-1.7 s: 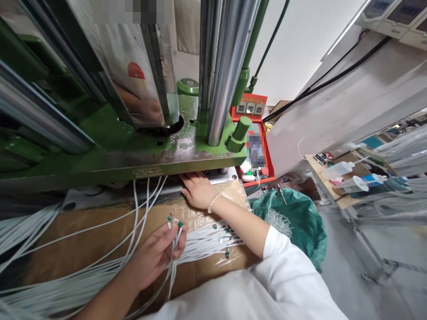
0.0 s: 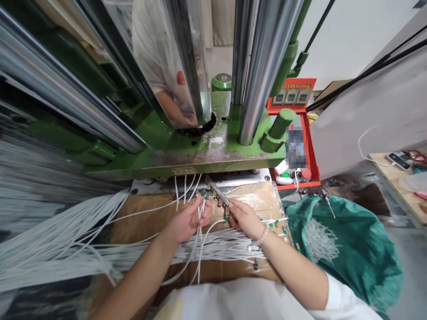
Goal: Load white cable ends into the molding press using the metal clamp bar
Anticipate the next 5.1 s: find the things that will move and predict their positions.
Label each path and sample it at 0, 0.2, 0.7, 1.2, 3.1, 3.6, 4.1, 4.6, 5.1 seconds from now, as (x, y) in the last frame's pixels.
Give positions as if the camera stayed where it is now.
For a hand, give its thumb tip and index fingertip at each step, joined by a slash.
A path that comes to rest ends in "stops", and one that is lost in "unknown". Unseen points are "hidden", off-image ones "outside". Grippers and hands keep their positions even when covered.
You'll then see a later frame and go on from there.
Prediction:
metal clamp bar: (221, 195) (220, 193) (221, 196) (220, 196) (222, 198) (231, 217) stops
metal clamp bar: hidden hidden hidden hidden hidden hidden (223, 173) (217, 183) (216, 186)
bunch of four white cables: (200, 233) (201, 230) (199, 235) (201, 234) (200, 224) (205, 231) stops
bunch of four white cables: (185, 191) (185, 191) (185, 191) (185, 191) (185, 191) (193, 192) (194, 201) (146, 211) (146, 217)
left hand: (206, 197)/(209, 207) (212, 201)/(209, 209) (222, 211)/(212, 216) (216, 203)/(212, 208) (215, 196)/(213, 202) (196, 198)/(195, 191) (192, 211)/(195, 215) (161, 229)/(165, 228) (145, 216)/(150, 215)
right hand: (227, 203)/(221, 206) (227, 202)/(220, 205) (228, 205)/(220, 208) (227, 205)/(219, 206) (229, 207)/(223, 208) (225, 175)/(224, 167) (230, 177)/(227, 166) (222, 188)/(220, 183) (231, 188)/(228, 184)

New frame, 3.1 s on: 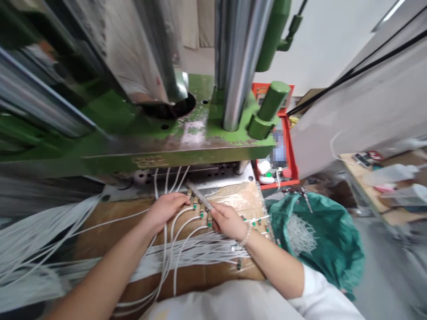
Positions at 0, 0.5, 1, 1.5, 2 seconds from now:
metal clamp bar: (202, 199) (213, 220) stops
metal clamp bar: hidden hidden (205, 172) (197, 182) (196, 186)
bunch of four white cables: (175, 231) (181, 238) stops
bunch of four white cables: (168, 182) (167, 194) (165, 205) (89, 224) (95, 231)
left hand: (194, 197)/(192, 204) (171, 200)/(171, 192) (163, 216)/(169, 221) (117, 241)/(126, 240) (98, 226)/(108, 225)
right hand: (210, 209)/(202, 210) (206, 173)/(205, 165) (212, 176)/(209, 164) (202, 188)/(201, 183) (213, 187)/(209, 184)

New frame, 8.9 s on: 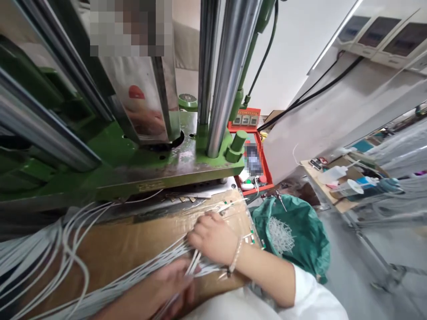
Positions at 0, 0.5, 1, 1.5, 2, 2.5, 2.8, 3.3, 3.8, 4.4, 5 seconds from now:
metal clamp bar: (191, 197) (191, 197) (191, 197) (191, 197) (180, 196) (204, 218) (197, 208) (196, 209) (195, 211) stops
bunch of four white cables: (192, 265) (189, 252) (188, 261) (175, 261) (166, 258) (176, 253) (175, 260) (179, 256) (173, 259) (173, 254) (169, 260)
large bundle of white cables with green ends: (167, 264) (167, 264) (167, 264) (179, 277) (190, 287) stops
right hand: (201, 236)/(203, 233) (203, 233)/(196, 222) (191, 249)/(182, 217) unknown

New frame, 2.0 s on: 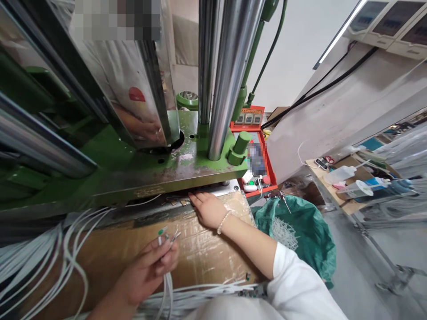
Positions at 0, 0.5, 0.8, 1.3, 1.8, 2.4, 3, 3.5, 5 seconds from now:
metal clamp bar: (181, 198) (205, 222) (199, 211) (198, 212) (197, 214) (195, 216) (195, 217) (194, 218) (198, 221)
bunch of four white cables: (166, 267) (177, 259) (175, 268) (177, 266) (171, 269) (172, 264) (169, 269) (166, 264) (183, 261)
left hand: (172, 243)/(172, 251) (191, 236)/(186, 240) (205, 234)/(193, 248) (201, 229)/(194, 240) (203, 231)/(186, 245) (175, 223)/(177, 223) (192, 228)/(185, 238) (173, 214)/(176, 219) (190, 227)/(193, 229)
right hand: (197, 208)/(189, 195) (214, 243)/(207, 229) (205, 222)/(198, 216) (205, 222)/(196, 219) (205, 223)/(194, 220) (204, 226)/(194, 222) (204, 225)/(194, 222) (204, 228)/(194, 223) (208, 231)/(201, 226)

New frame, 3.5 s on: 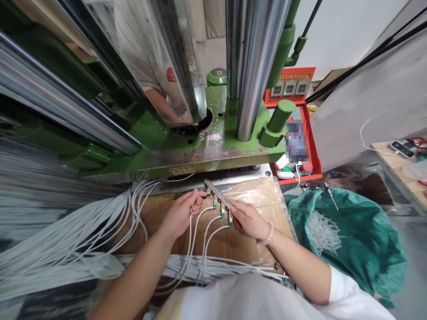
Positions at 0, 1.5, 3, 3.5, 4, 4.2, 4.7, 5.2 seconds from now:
metal clamp bar: hidden hidden hidden (218, 175) (197, 188) (203, 193) (221, 188) (221, 188)
metal clamp bar: (221, 196) (226, 200) (235, 218) stops
bunch of four white cables: (145, 188) (145, 188) (200, 191) (191, 206) (138, 235) (120, 244) (137, 215) hidden
bunch of four white cables: (198, 231) (213, 230) stops
left hand: (202, 191)/(205, 196) (218, 204)/(221, 205) (209, 208)/(205, 207) (187, 219)/(191, 220) unknown

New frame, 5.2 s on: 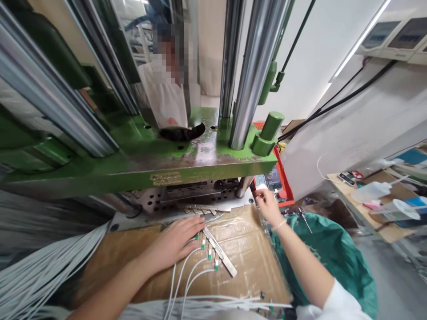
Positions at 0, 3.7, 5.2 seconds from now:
bunch of four white cables: (183, 271) (178, 225) (172, 214)
left hand: (200, 242)/(208, 227) (178, 180)/(177, 171) unknown

